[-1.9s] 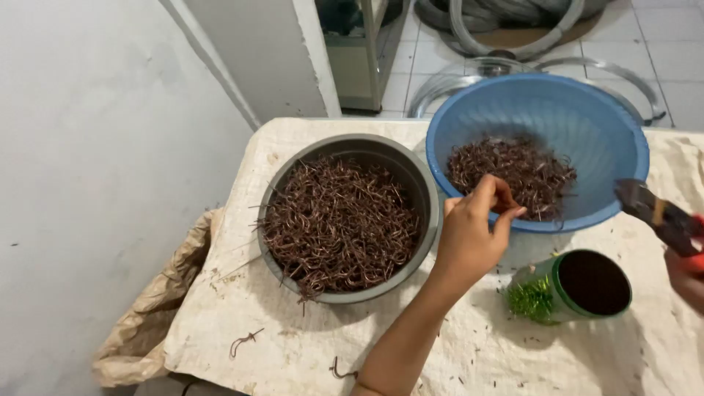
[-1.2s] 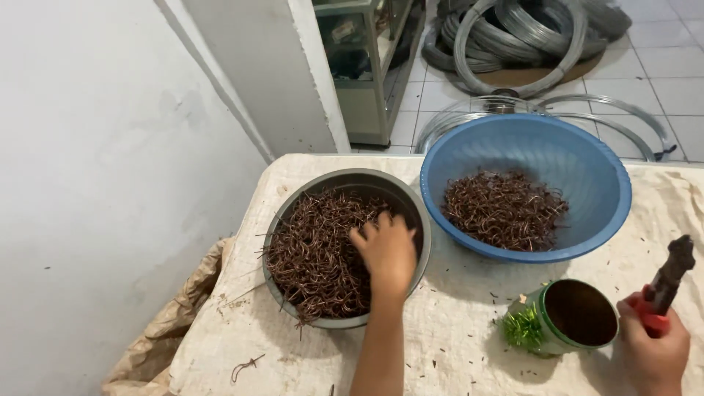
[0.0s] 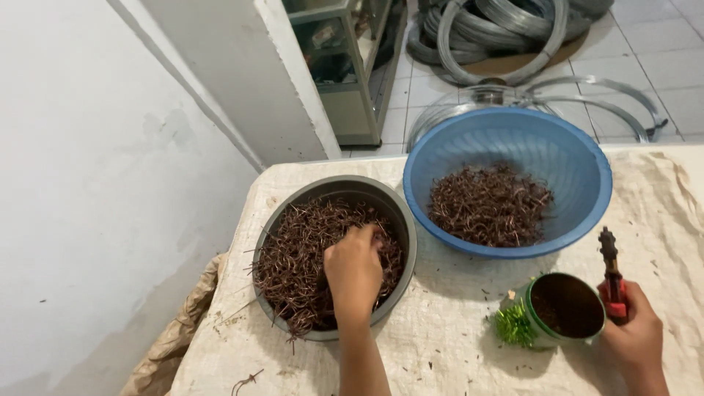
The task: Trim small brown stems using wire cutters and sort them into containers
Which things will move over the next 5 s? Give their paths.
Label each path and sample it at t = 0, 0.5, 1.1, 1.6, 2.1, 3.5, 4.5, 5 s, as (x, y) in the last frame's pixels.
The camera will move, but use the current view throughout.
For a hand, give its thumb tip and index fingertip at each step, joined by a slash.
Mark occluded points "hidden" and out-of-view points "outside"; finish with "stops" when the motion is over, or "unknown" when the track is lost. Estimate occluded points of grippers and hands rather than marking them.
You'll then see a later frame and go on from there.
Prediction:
red-handled wire cutters: (614, 279) (610, 284) (613, 285) (596, 261) (592, 265) hidden (651, 283) (680, 340)
left hand: (375, 247)/(376, 230) (411, 229)/(413, 213) (464, 254)/(466, 242) (494, 268)/(493, 264) (502, 274)/(504, 270) (381, 272)/(376, 280) (387, 245)/(382, 232) (410, 246)/(407, 231)
right hand: (595, 309)/(602, 295) (594, 315)/(598, 296) (598, 305)/(613, 280) (621, 289)/(633, 249) (616, 283)/(634, 250) unknown

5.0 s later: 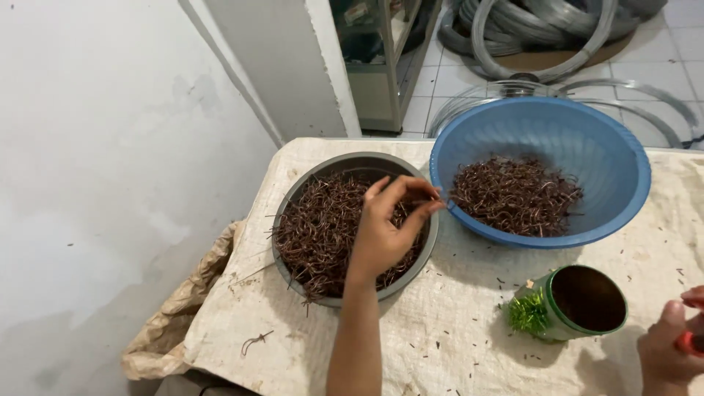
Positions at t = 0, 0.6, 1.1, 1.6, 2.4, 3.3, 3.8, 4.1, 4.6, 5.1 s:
red-handled wire cutters: (693, 337) (671, 287) (584, 266) (589, 266) (635, 252) (658, 226) (681, 238) (628, 218) (570, 225) (508, 229)
green cup with plastic grass tuft: (573, 304) (573, 304) (573, 304) (573, 304) (573, 304) (550, 293) (528, 287) (478, 276) stops
small brown stem: (447, 204) hidden hidden hidden (454, 253) (538, 248) hidden hidden hidden (453, 211)
left hand: (438, 208)/(436, 194) (484, 243)/(483, 235) (477, 250)/(476, 241) (466, 246)/(469, 236) (460, 243)/(462, 238) (528, 241)/(530, 236) (522, 230)/(525, 226) (486, 204)/(492, 199) (449, 197)/(447, 186) (441, 196)/(440, 188)
right hand: (680, 302)/(684, 297) (636, 261)/(664, 250) (582, 258)/(587, 228) (582, 252)/(596, 225) (612, 232)/(637, 216) (599, 221)/(622, 201) (599, 222)/(628, 203) (553, 219)/(580, 198) (549, 225)/(564, 196) (541, 238)/(553, 196)

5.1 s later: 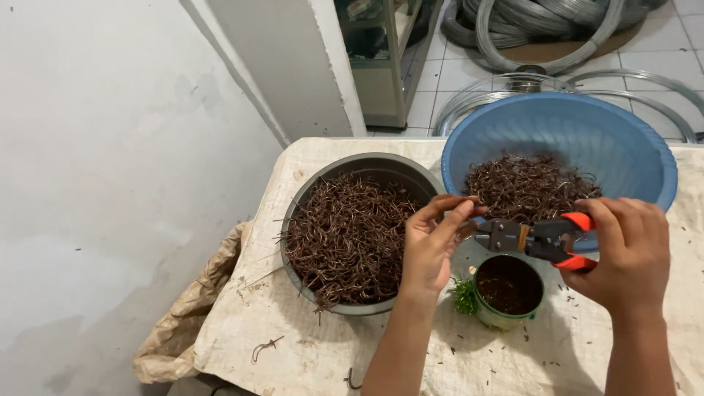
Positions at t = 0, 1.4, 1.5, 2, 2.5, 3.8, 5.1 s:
red-handled wire cutters: (535, 239) (545, 229) (555, 226) (579, 221) (581, 222) (558, 230) (579, 235)
small brown stem: (480, 223) (485, 229) (486, 230) (498, 223) (512, 217) (503, 239) (495, 239)
left hand: (467, 208)/(465, 199) (482, 207)/(487, 198) (475, 205)/(484, 195) (503, 226)/(507, 225) (503, 228)/(498, 211) (509, 255)/(512, 245) (498, 259)/(501, 246)
right hand: (569, 248)/(584, 206) (586, 233)/(598, 209) (584, 240)/(602, 209) (589, 240)/(622, 210) (591, 231)/(629, 208) (579, 239)/(598, 210) (604, 245)/(625, 223)

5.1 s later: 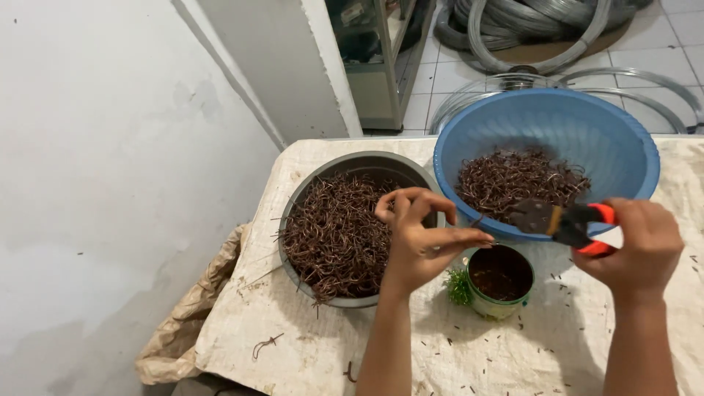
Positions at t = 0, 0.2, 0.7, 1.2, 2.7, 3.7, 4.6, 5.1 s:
red-handled wire cutters: (563, 222) (581, 222) (549, 221) (553, 225) (601, 219) (595, 214) (592, 212) (586, 215)
left hand: (482, 243)/(483, 229) (479, 245)/(482, 233) (486, 247)/(488, 236) (489, 249)/(494, 241) (513, 222)/(514, 210) (400, 205)/(388, 195) (389, 184)/(387, 185) (364, 139)/(360, 134)
right hand: (587, 231)/(605, 209) (599, 228)/(629, 203) (575, 234)/(592, 199) (581, 245)/(585, 205) (635, 236)/(651, 193) (628, 240)/(635, 196) (623, 238)/(630, 192) (620, 237)/(624, 193)

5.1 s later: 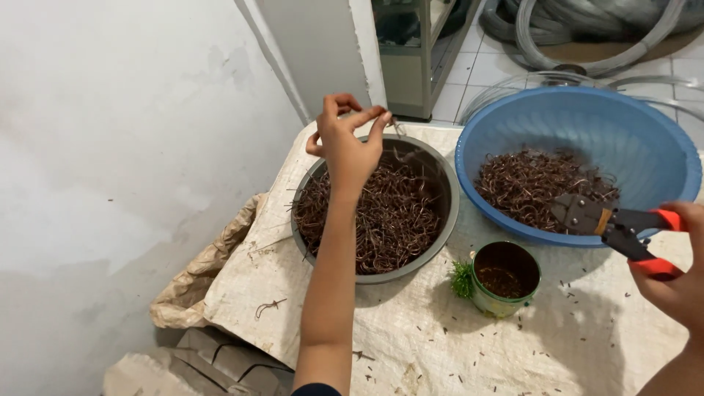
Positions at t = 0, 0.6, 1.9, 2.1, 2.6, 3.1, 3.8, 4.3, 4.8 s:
red-handled wire cutters: (614, 224) (592, 232) (572, 228) (591, 223) (597, 219) (607, 224) (686, 217) (675, 211) (658, 209)
small brown stem: (400, 139) (496, 204) (524, 219) (547, 235) (554, 217) hidden hidden hidden hidden
left hand: (390, 118)/(387, 113) (484, 186)/(472, 181) (510, 203)/(505, 192) (534, 245)/(533, 211) (543, 224)/(539, 214) (531, 211)/(537, 218) (530, 174)/(531, 159) (443, 173)/(442, 161) (405, 229)/(401, 232)
right hand: (647, 252)/(660, 206) (621, 252)/(645, 206) (591, 242)/(605, 210) (604, 238)/(620, 209) (603, 234)/(613, 215) (614, 233)/(625, 233) (662, 226)/outside (659, 224)/(698, 204) (653, 232)/(688, 211)

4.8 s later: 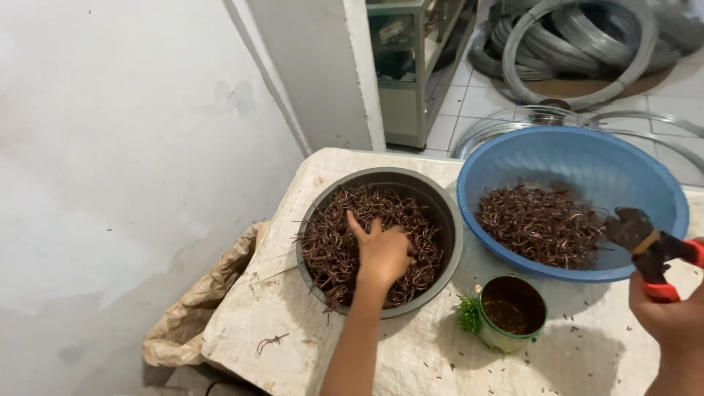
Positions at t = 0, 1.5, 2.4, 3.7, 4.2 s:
red-handled wire cutters: (652, 247) (609, 254) (557, 259) (581, 260) (587, 261)
small brown stem: hidden (480, 229) (503, 246) (537, 255) (545, 259)
left hand: (411, 264)/(408, 268) (469, 218)/(464, 211) (504, 239)/(503, 231) (530, 264)/(536, 261) (536, 268)/(544, 266)
right hand: (649, 269)/(681, 250) (624, 277)/(654, 246) (562, 278)/(578, 242) (590, 279)/(606, 235) (596, 271)/(607, 235)

